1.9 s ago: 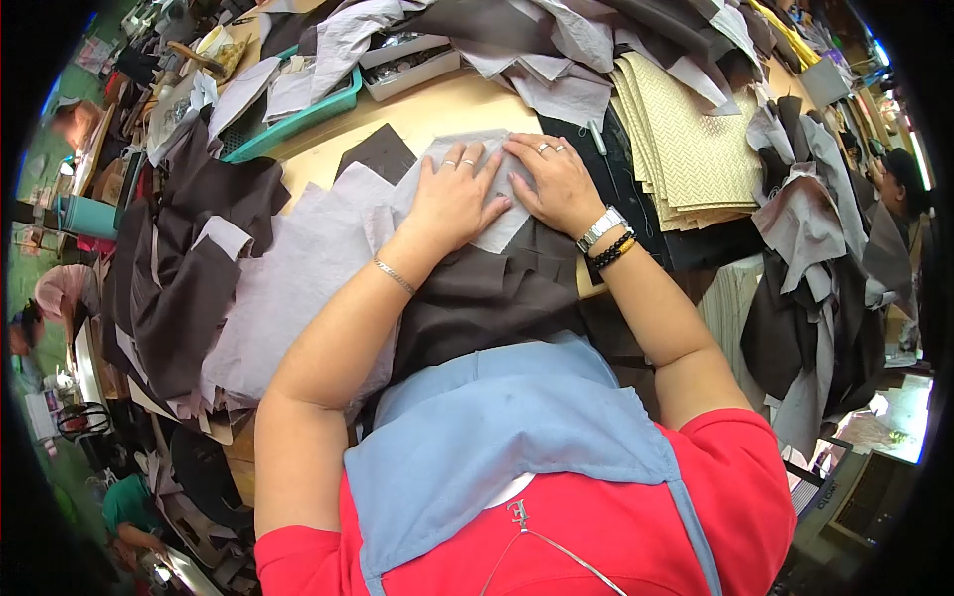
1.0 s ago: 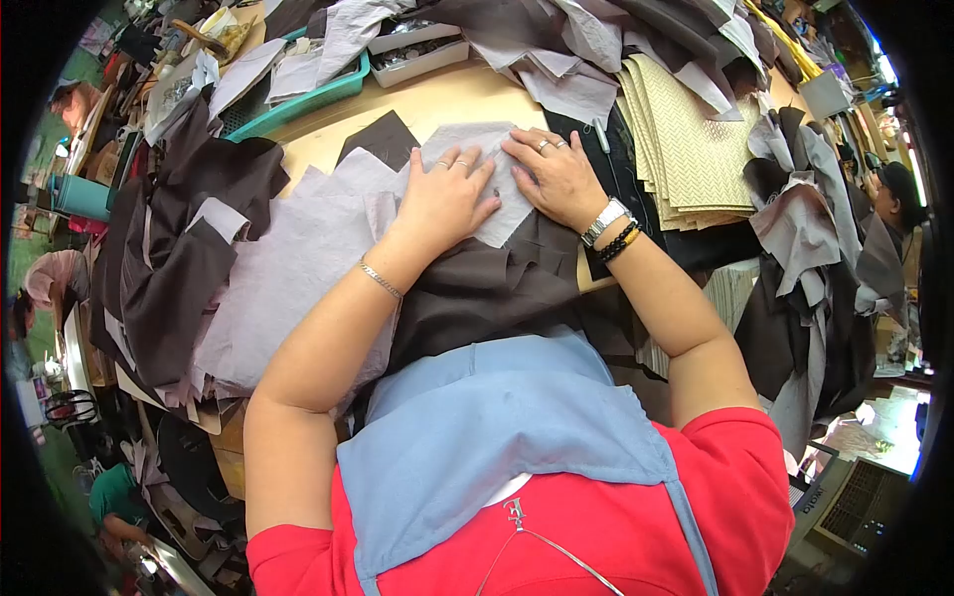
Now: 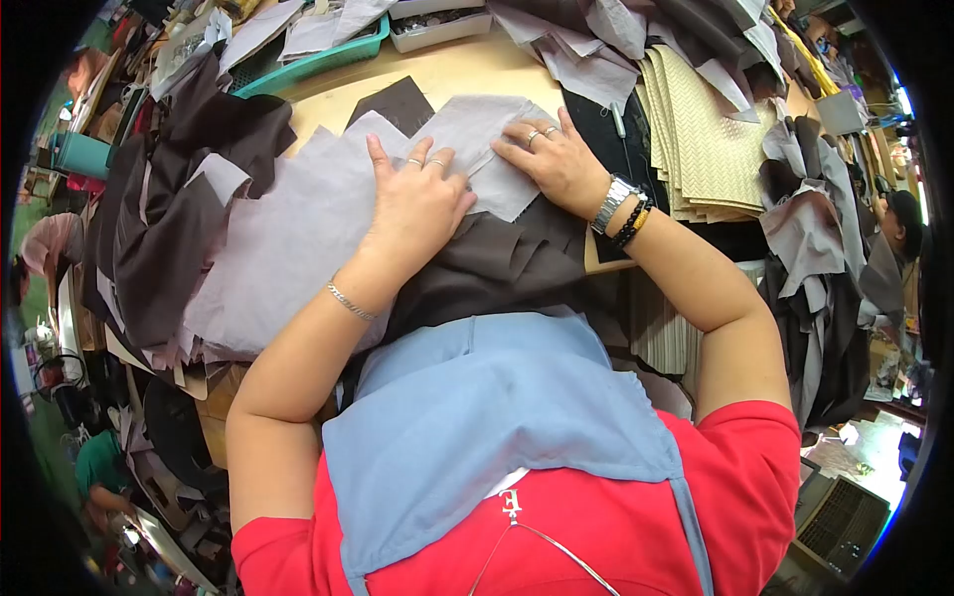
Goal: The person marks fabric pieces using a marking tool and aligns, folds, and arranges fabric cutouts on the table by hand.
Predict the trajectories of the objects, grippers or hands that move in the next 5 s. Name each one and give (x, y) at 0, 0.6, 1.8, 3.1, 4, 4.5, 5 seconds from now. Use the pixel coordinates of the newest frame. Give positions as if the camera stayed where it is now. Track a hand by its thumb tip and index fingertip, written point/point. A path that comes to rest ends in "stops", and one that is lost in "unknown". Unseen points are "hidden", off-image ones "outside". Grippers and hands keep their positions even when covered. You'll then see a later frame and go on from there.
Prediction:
lavender and dark brown sewn fabric piece: (455, 216) (446, 219) (428, 225) (438, 219) (447, 203) (443, 209) (439, 218)
left hand: (466, 196)/(456, 181) (449, 223)/(440, 200) (446, 230)/(430, 191) (443, 220)/(430, 210) (451, 172)/(444, 174) (434, 216)/(435, 205) (434, 228)/(435, 205)
right hand: (524, 160)/(497, 142) (514, 176)/(484, 158) (473, 211)/(440, 212) (494, 188)/(490, 163) (494, 184)/(486, 163) (495, 187)/(479, 168) (477, 215)/(468, 169)

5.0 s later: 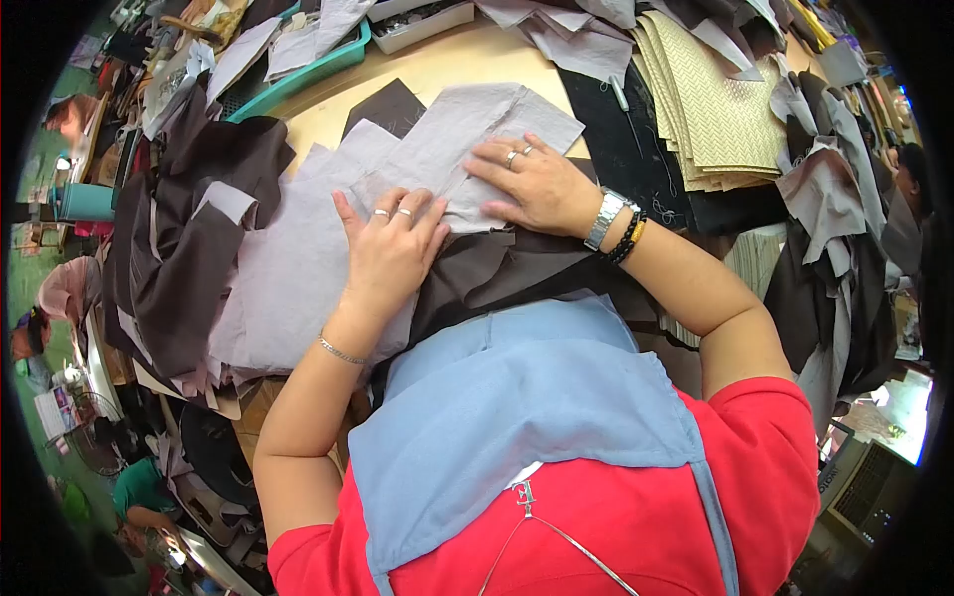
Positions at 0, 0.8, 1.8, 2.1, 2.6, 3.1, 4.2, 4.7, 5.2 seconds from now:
lavender and dark brown sewn fabric piece: (447, 216) (439, 218) (435, 209) (439, 217) (444, 210) (449, 219) (120, 422) outside outside
lavender and dark brown sewn fabric piece: (179, 261) (179, 261) (179, 261) (179, 261) (179, 261) (179, 261) (179, 261) (179, 261) (297, 224)
left hand: (443, 227)/(442, 204) (441, 229)/(441, 203) (515, 210)/(490, 162) (511, 146)/(489, 108) (464, 155)/(463, 140) (458, 167)/(457, 148) unknown
right hand: (486, 209)/(471, 163) (488, 180)/(485, 121) (530, 135)/(541, 119) (482, 147)/(477, 127) (484, 145)/(473, 111) (502, 138)/(486, 133) (405, 287)/(400, 266) (510, 48)/(500, 28) (508, 155)/(506, 135)

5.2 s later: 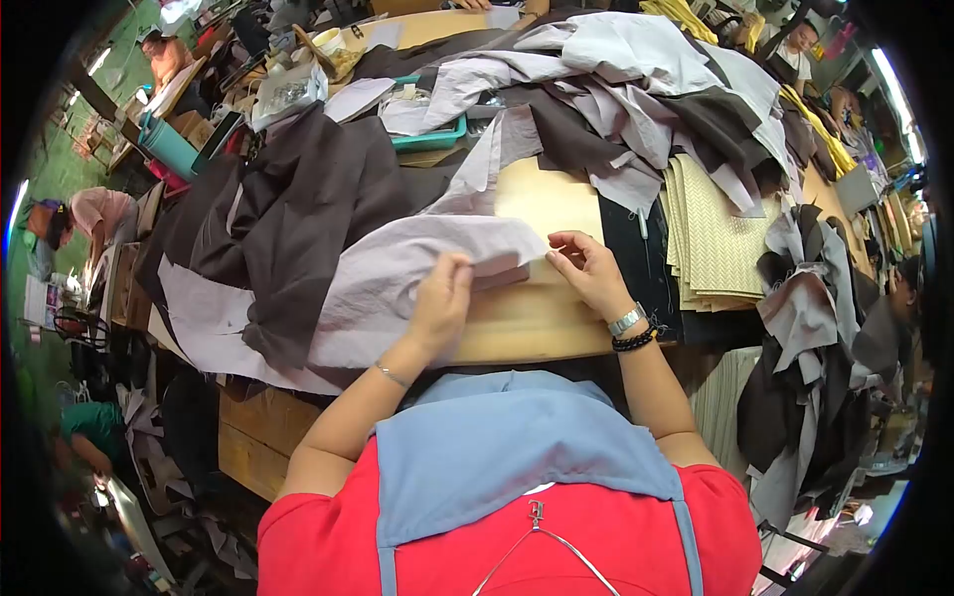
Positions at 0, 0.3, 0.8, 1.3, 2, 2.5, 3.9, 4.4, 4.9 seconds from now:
lavender and dark brown sewn fabric piece: (365, 261) (385, 266) (403, 271) (414, 281) (435, 268) (445, 278) (496, 296) (468, 301) (494, 299)
left hand: (465, 268)/(469, 270) (361, 220)/(367, 255) (441, 287)/(428, 266) (500, 259)/(488, 245) (498, 206)/(499, 178) (516, 219)/(524, 202) (519, 181)/(516, 177) (460, 215)/(455, 211) (489, 237)/(488, 222)
right hand: (547, 257)/(549, 241) (522, 264)/(536, 214) (534, 231)/(555, 187) (526, 247)/(538, 227) (560, 235)/(574, 209) (554, 235)/(559, 205) (513, 262)/(497, 262) (482, 264)/(459, 275) (526, 282)/(528, 251)

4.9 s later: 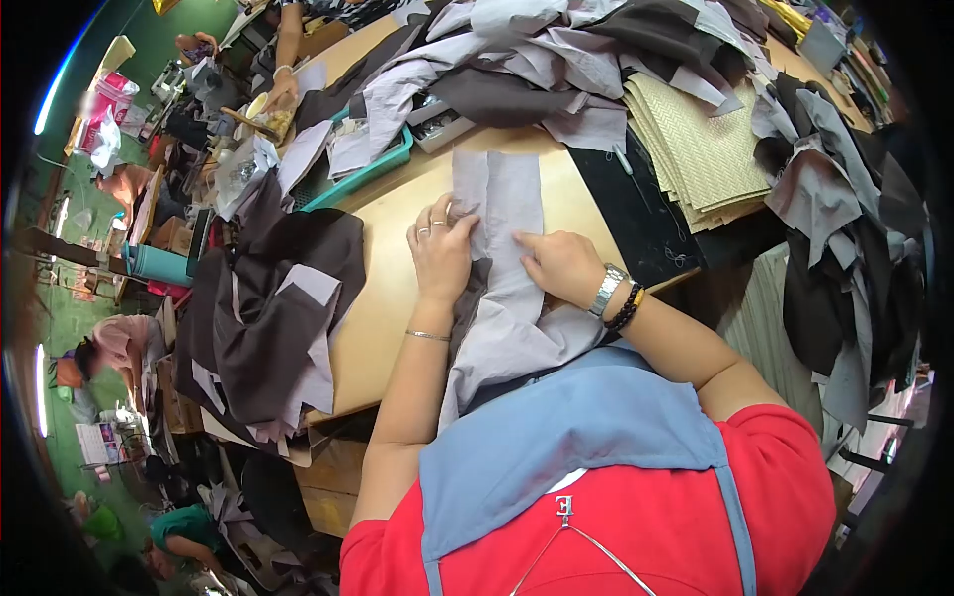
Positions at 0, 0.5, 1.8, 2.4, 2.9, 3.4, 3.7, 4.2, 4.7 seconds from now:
lavender and dark brown sewn fabric piece: (499, 291) (509, 295) (499, 312) stops
gray pen-shaped marking tool: (622, 159) (622, 159) (541, 249) (540, 265) (531, 283) (521, 267) (520, 275) (543, 195) (518, 265)
left hand: (474, 232)/(468, 218) (518, 295)/(474, 243) unknown
right hand: (526, 263)/(516, 231) (538, 265)/(533, 242) (526, 270)/(524, 261) (528, 284)/(526, 276) (519, 291)/(517, 281) (512, 280)/(512, 269) (511, 284)/(506, 273) (521, 216)/(523, 203) (509, 284)/(509, 268)

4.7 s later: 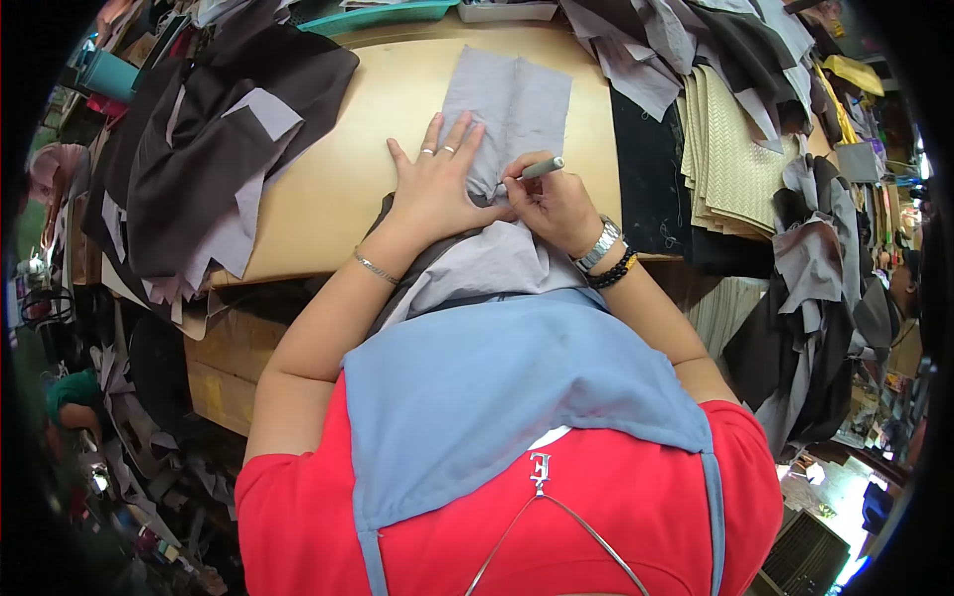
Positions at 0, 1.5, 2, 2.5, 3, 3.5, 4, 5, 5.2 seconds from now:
gray pen-shaped marking tool: (534, 170) (540, 105) (558, 77) (622, 65) (560, 115) (545, 103) (576, 102) (553, 76) (558, 66)
right hand: (509, 187)/(517, 170) (517, 115)/(526, 105) (537, 85)/(546, 79) (585, 56)/(594, 58) (523, 130)/(536, 111) (516, 116)/(529, 104) (537, 107)/(551, 96) (523, 86)/(537, 76) (528, 79)/(542, 71)

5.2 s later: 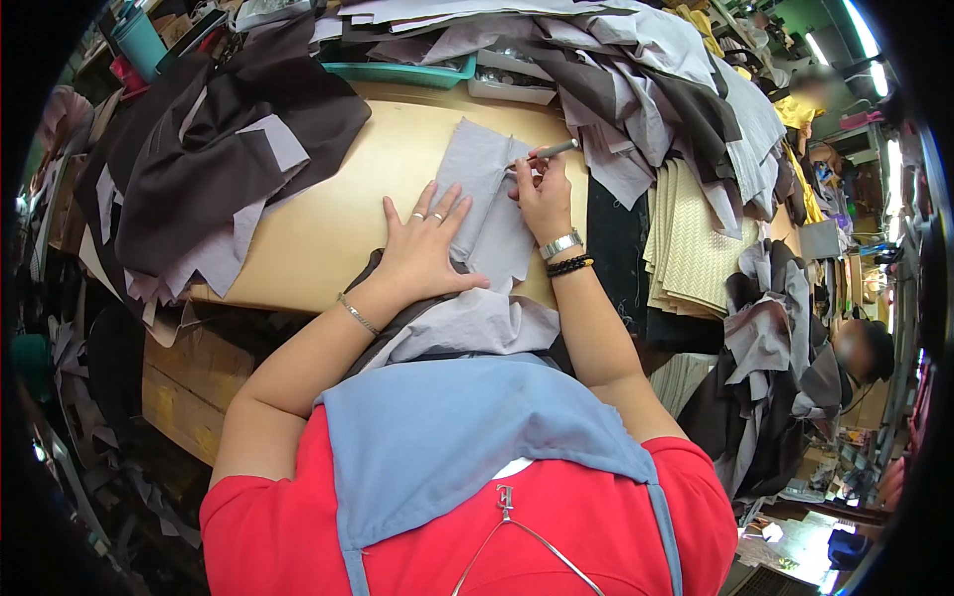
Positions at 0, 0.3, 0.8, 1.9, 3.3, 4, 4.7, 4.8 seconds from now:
lavender and dark brown sewn fabric piece: (487, 276) (487, 276) (487, 276) (487, 276) (434, 220) (387, 226) (393, 226) (394, 229)
gray pen-shaped marking tool: (547, 152) (552, 150) (540, 131) (623, 199) stops
right hand: (519, 161)/(533, 155) (524, 156)/(532, 151) (518, 138)/(529, 133) (617, 227)/(628, 215) (514, 276)/(539, 245) (519, 261)/(538, 223) (512, 265)/(530, 217) (511, 265)/(530, 216)

